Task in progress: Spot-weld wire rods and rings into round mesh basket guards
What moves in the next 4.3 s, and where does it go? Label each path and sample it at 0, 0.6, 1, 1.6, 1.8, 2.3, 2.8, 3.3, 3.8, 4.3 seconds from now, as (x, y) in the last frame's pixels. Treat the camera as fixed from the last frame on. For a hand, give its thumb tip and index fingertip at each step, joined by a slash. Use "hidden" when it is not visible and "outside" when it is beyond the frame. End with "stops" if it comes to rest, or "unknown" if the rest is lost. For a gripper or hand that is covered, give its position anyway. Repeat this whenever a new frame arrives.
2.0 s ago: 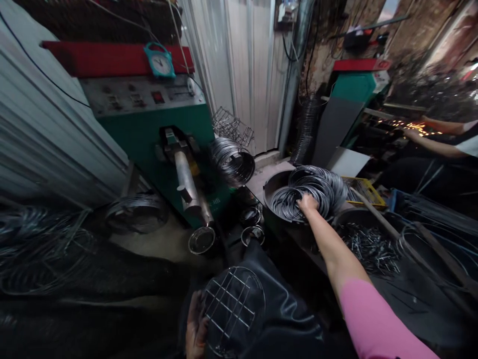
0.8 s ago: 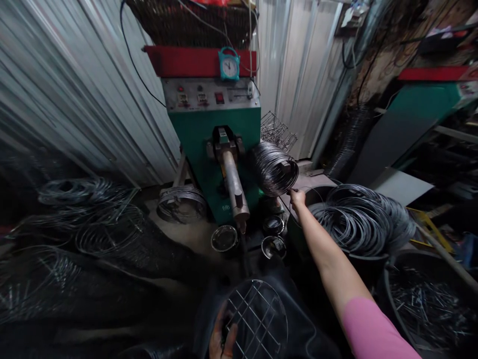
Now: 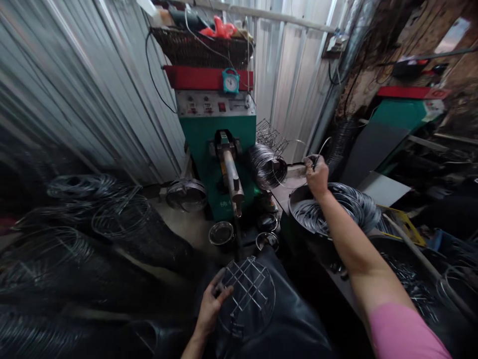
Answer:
large wire ring: (300, 170) (250, 275) (248, 292) stops
left hand: (231, 285)/(225, 269) (215, 258)/(230, 256) (206, 258)/(223, 256) (217, 292)/(219, 281) (220, 298)/(222, 281) (221, 320)/(221, 289) (239, 338)/(217, 289) (213, 295)/(211, 283) (221, 297)/(221, 281) (240, 333)/(217, 283)
right hand: (307, 159)/(307, 160) (262, 239)/(258, 235) (259, 259)/(258, 259) (265, 270)/(262, 266) (264, 270)/(260, 265) (267, 281)/(262, 269) (269, 284)/(263, 269) (266, 275)/(264, 266) (266, 274)/(261, 266) (264, 278)/(262, 264)

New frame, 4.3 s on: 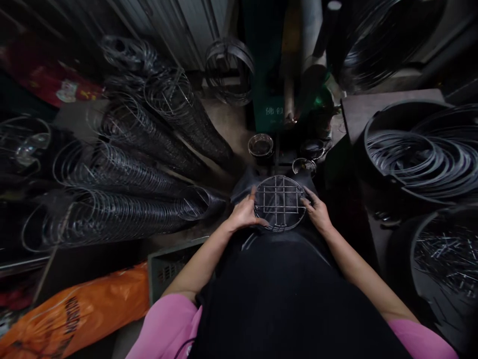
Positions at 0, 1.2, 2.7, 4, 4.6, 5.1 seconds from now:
smaller wire ring: hidden hidden hidden (236, 66) (278, 186) (280, 197)
left hand: (268, 225)/(254, 185) (239, 220)/(234, 206) unknown
right hand: (301, 198)/(301, 186) (302, 195)/(306, 187) (307, 197)/(304, 190) (307, 193)/(303, 188) (322, 172)/(309, 171) (309, 192)/(308, 182)

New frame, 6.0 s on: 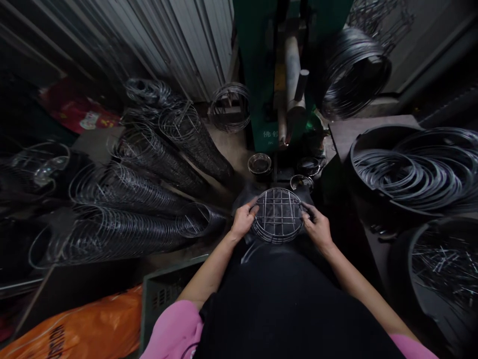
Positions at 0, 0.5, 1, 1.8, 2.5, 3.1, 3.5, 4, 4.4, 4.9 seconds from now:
round wire mesh basket: (278, 214) (278, 215) (278, 214) (276, 215) (277, 216) (276, 186) (288, 180) (287, 179) (285, 173) (287, 163)
large wire ring: (278, 217) (278, 217) (278, 216) (276, 217) (277, 218) (276, 183) (288, 176) (288, 176) (285, 170) (287, 160)
smaller wire ring: (278, 213) (278, 214) (278, 213) (276, 214) (277, 216) (276, 189) (288, 181) (287, 180) (285, 174) (287, 164)
left hand: (258, 207)/(259, 198) (270, 233)/(256, 198) (268, 234)/(258, 196) (262, 225)/(253, 192) (284, 196)/(280, 198) (271, 203)/(267, 170) (285, 193)/(285, 170) (284, 188)/(282, 165) (282, 182)/(279, 160) (281, 172)/(278, 149)
right hand: (303, 212)/(299, 203) (302, 215)/(299, 206) (302, 216)/(298, 206) (303, 223)/(305, 207) (323, 201)/(322, 200) (317, 217)/(313, 215) (298, 187)/(298, 180) (293, 185)/(286, 182) (290, 181)/(285, 179) (288, 169)/(281, 169)

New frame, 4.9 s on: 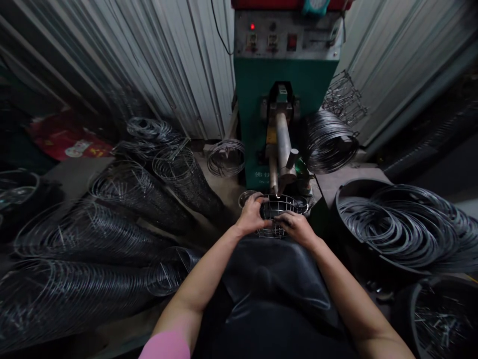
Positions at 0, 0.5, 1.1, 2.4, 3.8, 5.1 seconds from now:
round wire mesh basket: (278, 214) (277, 210) (276, 202) (267, 218) (275, 221) (276, 206)
large wire ring: (278, 211) (277, 207) (276, 199) (267, 213) (275, 217) (276, 203)
smaller wire ring: (278, 215) (277, 211) (277, 203) (267, 220) (275, 222) (276, 207)
left hand: (272, 223)/(269, 200) (275, 211)/(270, 191) (274, 201)/(269, 183) (261, 227)/(246, 196) (270, 234)/(269, 212) (273, 208)/(268, 189)
right hand: (279, 221)/(273, 221) (282, 210)/(275, 208) (289, 199)/(286, 200) (308, 262)/(304, 259) (281, 231)/(274, 228) (300, 233)/(297, 233)

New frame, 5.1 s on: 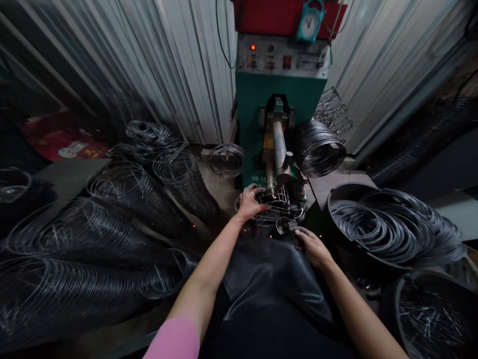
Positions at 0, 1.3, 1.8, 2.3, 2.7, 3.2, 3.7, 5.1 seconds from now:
round wire mesh basket: (272, 206) (270, 206) (270, 215) (271, 225) (276, 228) (271, 222) (271, 214) (269, 205)
large wire ring: (272, 203) (270, 203) (270, 212) (270, 221) (276, 225) (271, 218) (271, 210) (270, 203)
smaller wire ring: (272, 207) (270, 207) (270, 217) (271, 227) (276, 230) (271, 223) (271, 215) (268, 206)
right hand: (294, 230)/(291, 231) (297, 265)/(294, 262) (302, 272)/(299, 269) (292, 253)/(289, 245) (281, 235)/(276, 231) (276, 230)/(269, 230) (276, 213)/(272, 213) (424, 317)/(417, 308)

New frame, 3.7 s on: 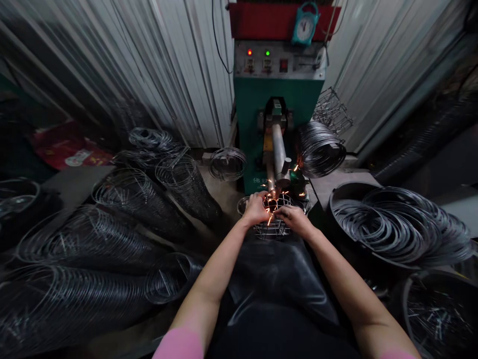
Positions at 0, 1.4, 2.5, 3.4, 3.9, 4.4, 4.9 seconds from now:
right hand: (278, 214)/(273, 214) (433, 318)/(425, 309) (415, 303)/(413, 296) (427, 309)/(417, 298) (421, 352)/(415, 327) (415, 318)/(412, 307) (396, 293)/(391, 289)

